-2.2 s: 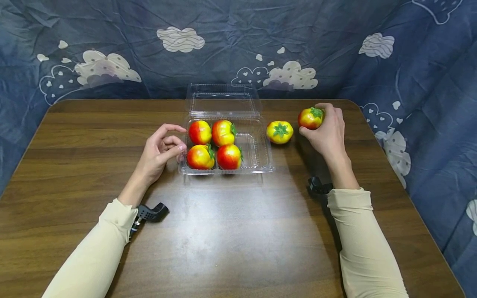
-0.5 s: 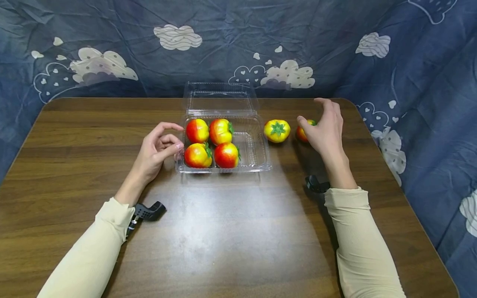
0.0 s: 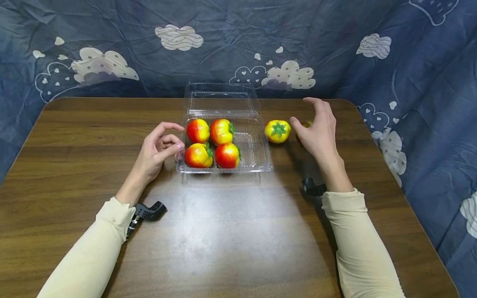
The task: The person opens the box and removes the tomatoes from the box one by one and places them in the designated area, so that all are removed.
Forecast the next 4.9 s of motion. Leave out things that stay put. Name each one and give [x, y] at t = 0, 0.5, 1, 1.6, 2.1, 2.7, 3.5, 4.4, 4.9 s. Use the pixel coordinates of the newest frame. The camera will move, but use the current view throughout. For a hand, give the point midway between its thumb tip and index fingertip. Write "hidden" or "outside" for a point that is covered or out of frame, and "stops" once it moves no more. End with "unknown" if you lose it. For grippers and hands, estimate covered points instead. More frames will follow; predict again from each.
red and yellow tomato: [227, 156] [227, 156] [227, 156] [227, 156] [227, 156] [228, 155] [228, 155] [232, 151] [239, 141]
right hand: [304, 109] [277, 119] [258, 129] [239, 150] [236, 154] [238, 155] [238, 154] [238, 150] [243, 141]

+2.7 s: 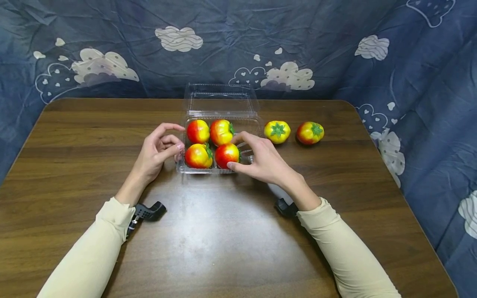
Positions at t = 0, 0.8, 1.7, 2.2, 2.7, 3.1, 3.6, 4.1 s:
red and yellow tomato: [227, 156] [228, 155] [231, 151] [239, 142] [251, 127] [258, 125] [270, 120] [282, 115]
right hand: [237, 155] [237, 154] [237, 150] [242, 141] [255, 128] [262, 123] [272, 118] [285, 113]

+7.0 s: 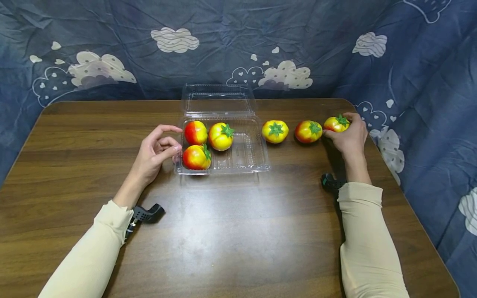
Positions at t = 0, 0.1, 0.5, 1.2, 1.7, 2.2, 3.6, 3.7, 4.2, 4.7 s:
right hand: [341, 123] [341, 122] [349, 113] [331, 104] [307, 107] [295, 111] [263, 125] [259, 126] [242, 131] [229, 137]

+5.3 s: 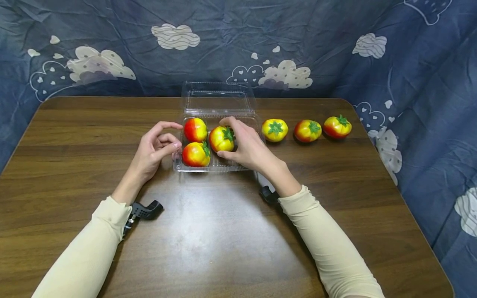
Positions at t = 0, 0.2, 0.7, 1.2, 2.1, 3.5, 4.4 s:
red and yellow tomato: [222, 139] [223, 140] [227, 133] [236, 127] [277, 132] [281, 156] [282, 152]
right hand: [226, 139] [226, 138] [230, 132] [239, 127] [280, 131] [284, 161] [285, 155]

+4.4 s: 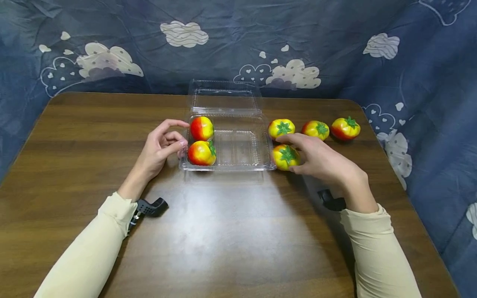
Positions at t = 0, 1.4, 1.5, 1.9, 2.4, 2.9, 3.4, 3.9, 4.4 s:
red and yellow tomato: [202, 153] [202, 153] [202, 153] [202, 153] [202, 153] [202, 153] [214, 147] [223, 144] [237, 141]
right hand: [291, 156] [235, 128] [232, 128] [220, 141] [212, 152] [212, 152] [223, 145] [228, 141] [241, 140]

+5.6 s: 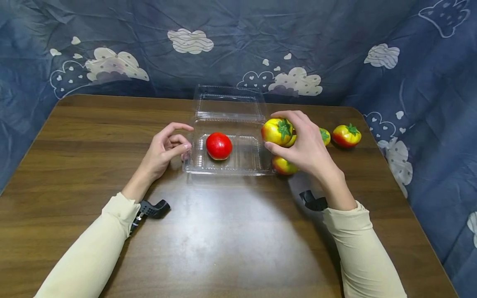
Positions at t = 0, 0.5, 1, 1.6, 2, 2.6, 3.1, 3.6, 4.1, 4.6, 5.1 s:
red and yellow tomato: [277, 132] [285, 137] [310, 143] [322, 152] [319, 157] stops
right hand: [276, 131] [285, 133] [310, 139] [323, 150] [318, 155] [315, 156] [315, 155] [317, 152] [323, 145] [325, 138] [329, 128]

